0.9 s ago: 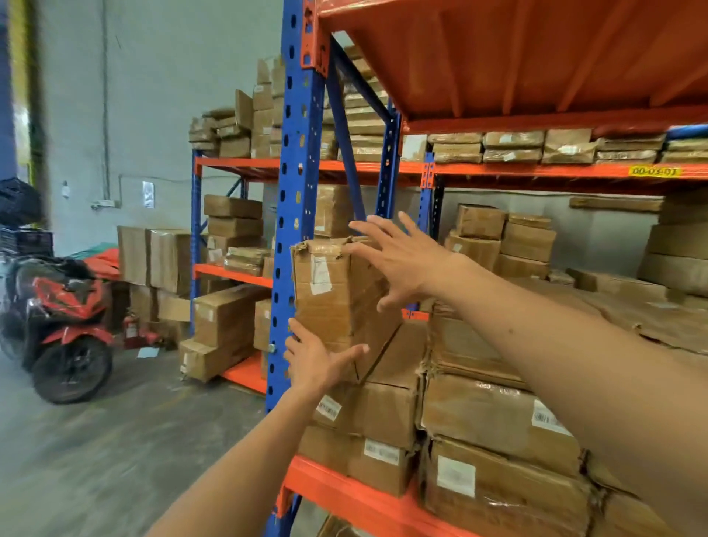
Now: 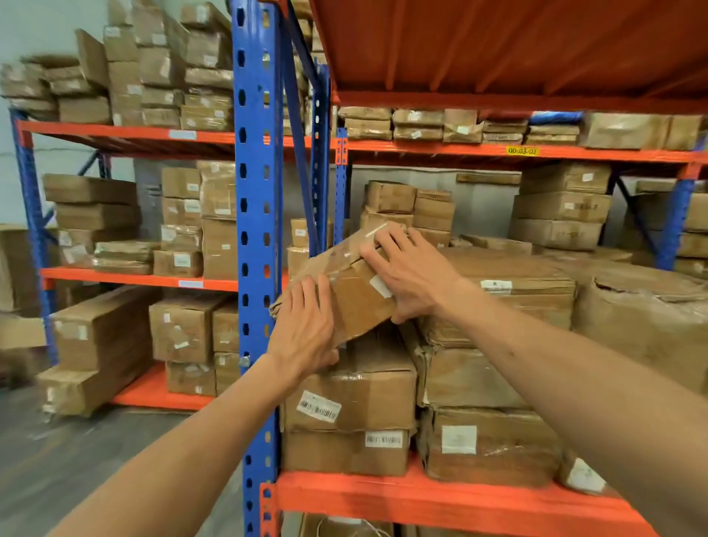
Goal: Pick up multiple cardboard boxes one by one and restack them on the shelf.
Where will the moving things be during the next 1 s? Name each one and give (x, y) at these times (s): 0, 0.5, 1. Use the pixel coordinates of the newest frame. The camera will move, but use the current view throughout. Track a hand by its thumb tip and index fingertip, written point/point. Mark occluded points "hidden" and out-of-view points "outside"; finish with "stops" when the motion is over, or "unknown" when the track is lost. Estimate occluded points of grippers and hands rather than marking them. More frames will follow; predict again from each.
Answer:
taped brown cardboard box with white label: (345, 288) (348, 302) (349, 325)
left hand: (334, 356)/(315, 281) (331, 375)/(324, 291) (309, 391)/(332, 307)
right hand: (397, 320)/(369, 250) (390, 352)/(374, 275) (374, 383)/(384, 311)

